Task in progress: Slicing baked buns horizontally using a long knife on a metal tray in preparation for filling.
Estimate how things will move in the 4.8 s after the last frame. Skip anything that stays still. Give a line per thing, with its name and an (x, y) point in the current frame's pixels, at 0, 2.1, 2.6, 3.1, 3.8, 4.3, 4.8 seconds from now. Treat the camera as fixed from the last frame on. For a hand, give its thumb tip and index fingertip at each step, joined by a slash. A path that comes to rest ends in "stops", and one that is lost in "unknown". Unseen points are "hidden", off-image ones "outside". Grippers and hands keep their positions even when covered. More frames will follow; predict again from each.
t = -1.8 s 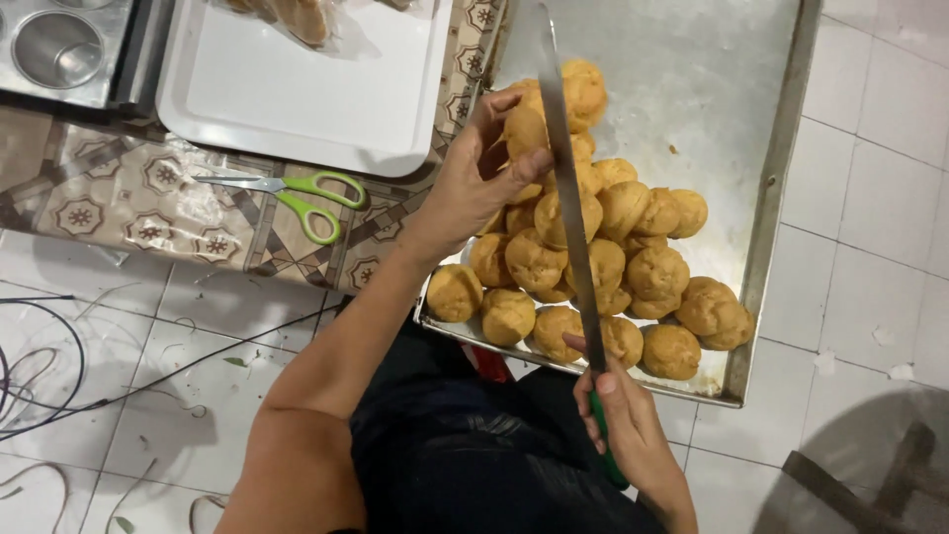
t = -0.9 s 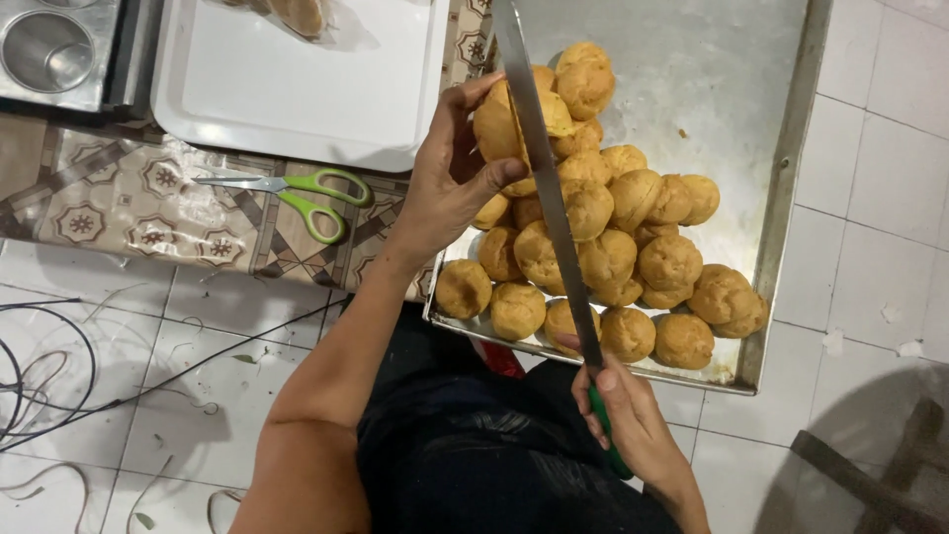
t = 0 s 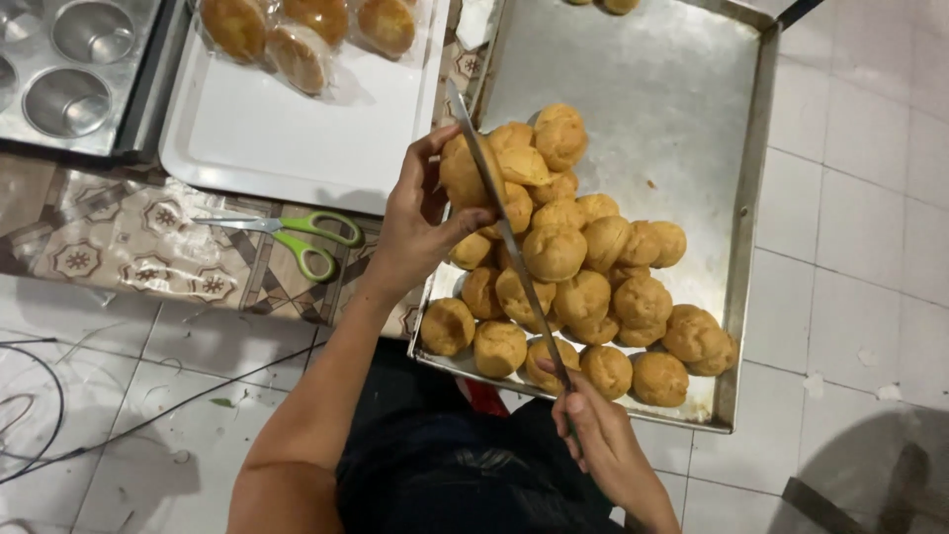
long serrated knife with green handle: (525, 282) (806, 254) (727, 261) (608, 264) (577, 267) (672, 234) (699, 258)
golden baked bun: (560, 141) (560, 141) (555, 135) (595, 177) (565, 181) (534, 50) (531, 26)
left hand: (497, 223)/(464, 134) (585, 132)/(572, 71) (548, 168)/(531, 113) (590, 214)/(589, 147) (562, 220)/(558, 150) (537, 66)/(521, 40) (551, 34)/(533, 2)
right hand: (573, 388)/(542, 357) (737, 373)/(697, 342) (688, 393)/(647, 358) (617, 392)/(572, 359) (598, 379)/(565, 347) (649, 371)/(612, 336) (675, 367)/(636, 343)

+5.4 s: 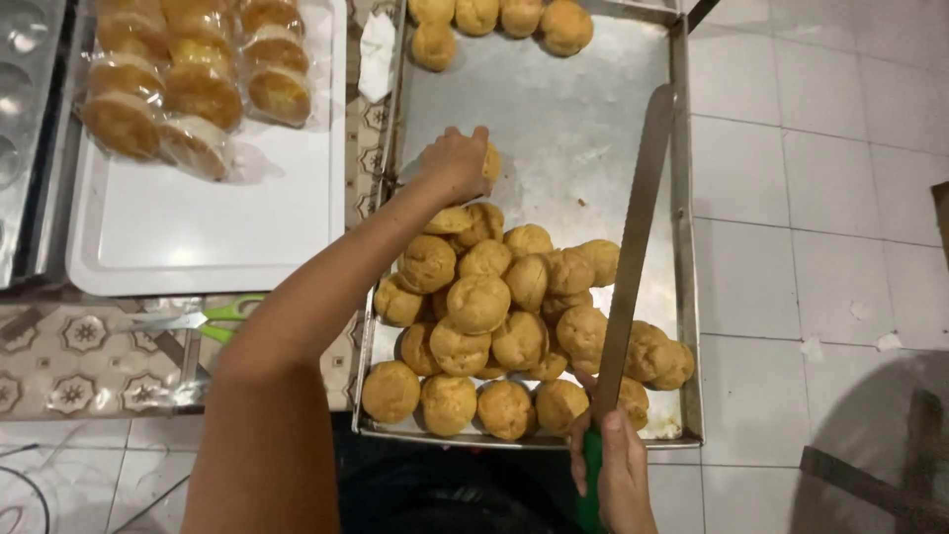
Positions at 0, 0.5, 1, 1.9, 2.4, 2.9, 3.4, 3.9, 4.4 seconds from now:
long serrated knife with green handle: (627, 289) (572, 288) (521, 301) (563, 270) (671, 270) (670, 264) (638, 272) (572, 288) (528, 300)
golden baked bun: (485, 163) (495, 214) (435, 238) (435, 167) (493, 70) hidden hidden hidden hidden
golden baked bun: (448, 220) (448, 220) (448, 220) (448, 220) (448, 220) (448, 220) (443, 216) (433, 240) (429, 259)
left hand: (482, 189)/(477, 147) (513, 237)/(501, 160) (464, 269)/(440, 182) (461, 188)/(426, 125) (492, 90)/(487, 40) (497, 66)/(482, 63) (477, 225)/(438, 190) (467, 234)/(458, 177) (485, 259)/(452, 192)
right hand: (615, 408)/(586, 375) (577, 426)/(541, 388) (546, 437)/(512, 398) (569, 415)/(541, 381) (647, 403)/(616, 370) (651, 389)/(617, 361) (620, 409)/(589, 369) (578, 421)/(547, 385) (550, 434)/(515, 395)

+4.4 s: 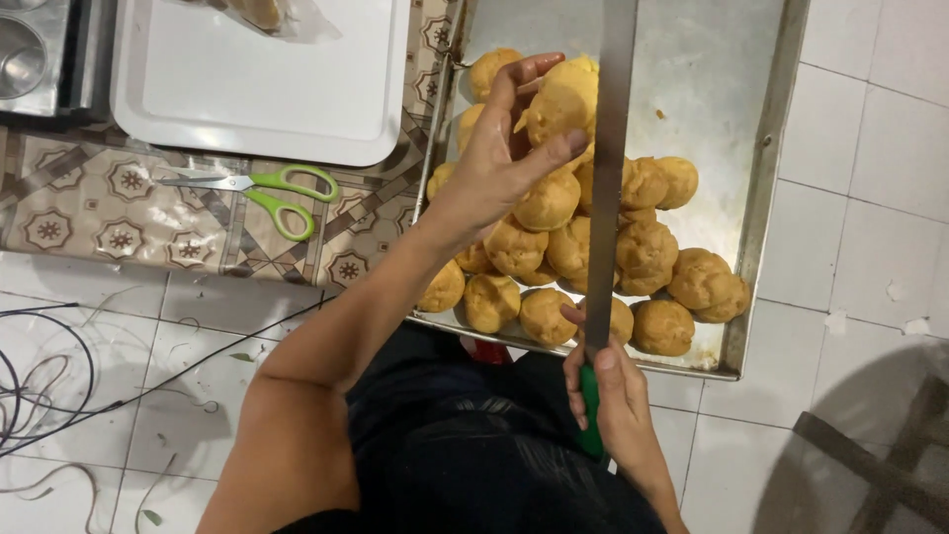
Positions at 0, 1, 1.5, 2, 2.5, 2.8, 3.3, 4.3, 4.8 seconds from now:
long serrated knife with green handle: (605, 208) (583, 210) (674, 174) (768, 208) (783, 209) (750, 229) (656, 219) (659, 200) (800, 219)
golden baked bun: (565, 104) (571, 123) (588, 9) outside hidden hidden hidden hidden outside
golden baked bun: (547, 199) (547, 199) (547, 199) (547, 199) (547, 199) (547, 203) (581, 166) (576, 69) hidden
left hand: (582, 145)/(559, 61) (565, 145)/(565, 93) (609, 41)/outside outside (667, 68)/(637, 30) (543, 251)/(535, 168) (566, 228)/(568, 135) (589, 120)/(562, 32) unknown
right hand: (608, 344)/(566, 307) (591, 328)/(557, 298) (648, 316)/(607, 281) (716, 321)/(674, 292) (724, 327)/(680, 298) (703, 339)/(664, 301) (640, 351)/(595, 315) (644, 338)/(599, 299) (737, 344)/(688, 317)

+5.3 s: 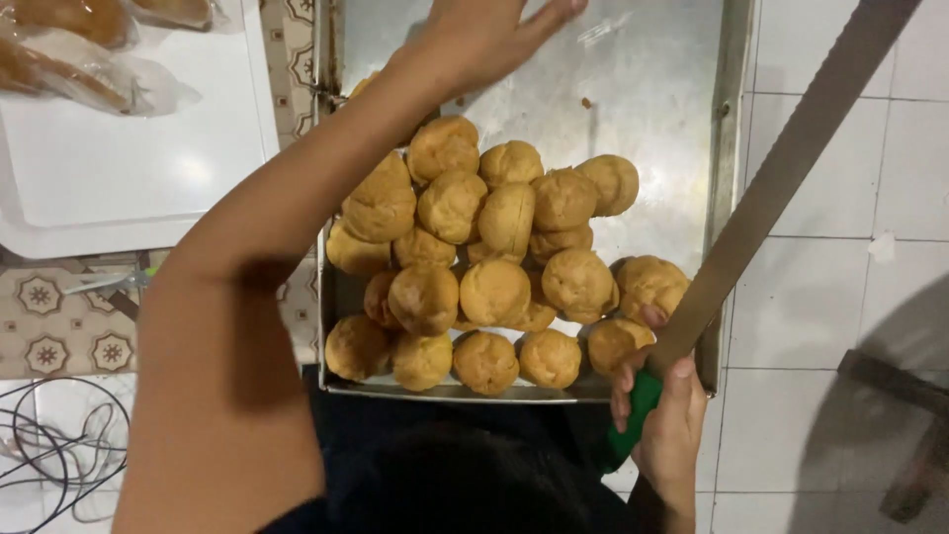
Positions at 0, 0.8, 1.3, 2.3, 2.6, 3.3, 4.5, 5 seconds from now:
long serrated knife with green handle: (768, 193) (600, 265) (552, 258) (593, 234) (834, 249) (894, 237) (573, 266) (544, 271)
golden baked bun: (507, 217) (520, 241) (467, 227) (481, 98) outside hidden hidden hidden
golden baked bun: (564, 199) (564, 199) (564, 199) (564, 199) (564, 199) (564, 199) (515, 214) (478, 206)
left hand: (572, 46)/(548, 2) (512, 254)/(510, 195) (491, 245)/(458, 155) (517, 124)/(475, 54) outside (656, 72)/(641, 8) (527, 271)/(528, 173) (507, 271)/(467, 183)
right hand: (687, 354)/(647, 307) (592, 400)/(559, 343) (555, 407)/(525, 352) (579, 383)/(545, 330) (718, 405)/(679, 342) (767, 392)/(721, 337) (574, 421)/(535, 364) (558, 419)/(521, 365)

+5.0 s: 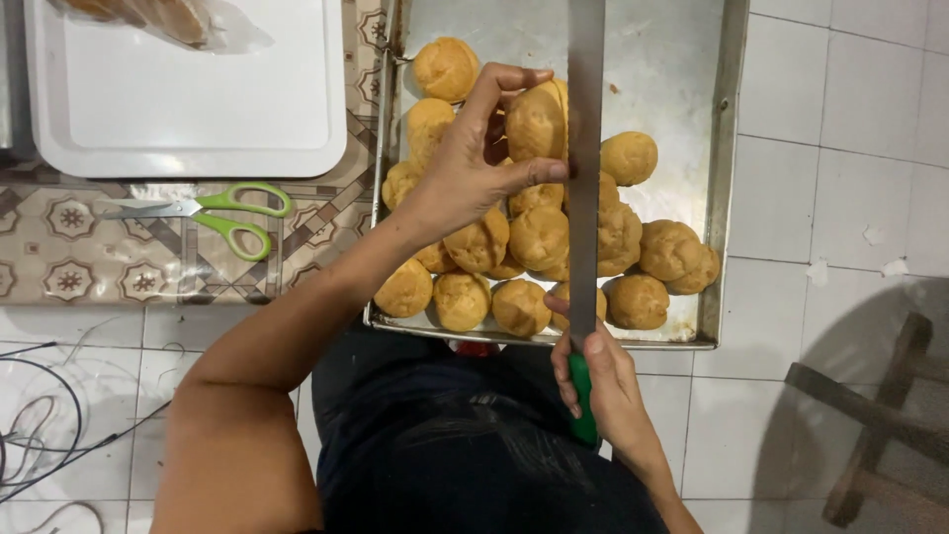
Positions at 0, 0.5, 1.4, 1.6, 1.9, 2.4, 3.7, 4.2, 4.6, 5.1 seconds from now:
long serrated knife with green handle: (583, 200) (553, 193) (537, 177) (536, 171) (527, 169) (580, 140) (803, 161) (800, 159) (814, 176) (772, 218)
golden baked bun: (540, 123) (496, 114) (453, 110) (461, 116) (461, 108) (487, 80) hidden hidden hidden hidden
left hand: (564, 179)/(541, 92) (525, 157)/(499, 76) (480, 148)/(457, 71) (488, 155)/(460, 77) (481, 141)/(459, 63) (501, 99)/(475, 32) unknown
right hand: (594, 329)/(550, 297) (575, 323)/(535, 296) (562, 321)/(530, 288) (560, 317)/(533, 281) (553, 305)/(530, 276) (581, 307)/(549, 279) (726, 283)/(680, 254) (724, 279)/(681, 251) (736, 294)/(692, 261) (711, 334)/(667, 293)

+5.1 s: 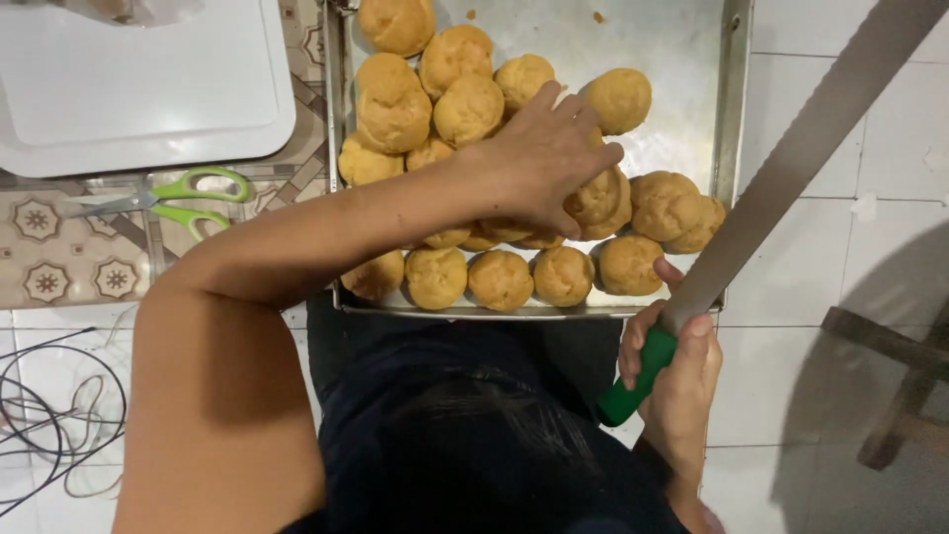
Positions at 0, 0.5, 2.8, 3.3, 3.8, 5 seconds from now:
long serrated knife with green handle: (783, 178) (707, 164) (753, 90) (764, 61) (669, 127) (554, 129)
golden baked bun: (596, 193) (605, 124) hidden hidden hidden hidden
golden baked bun: (393, 113) (393, 113) (393, 113) (393, 113) (425, 95) (432, 82)
left hand: (569, 233)/(593, 165) (589, 173)/(603, 76) unknown
right hand: (706, 314)/(664, 263) (658, 314)/(616, 265) (692, 260)/(649, 228) (690, 244)/(649, 211) (634, 288)/(600, 243) (567, 290)/(531, 256)

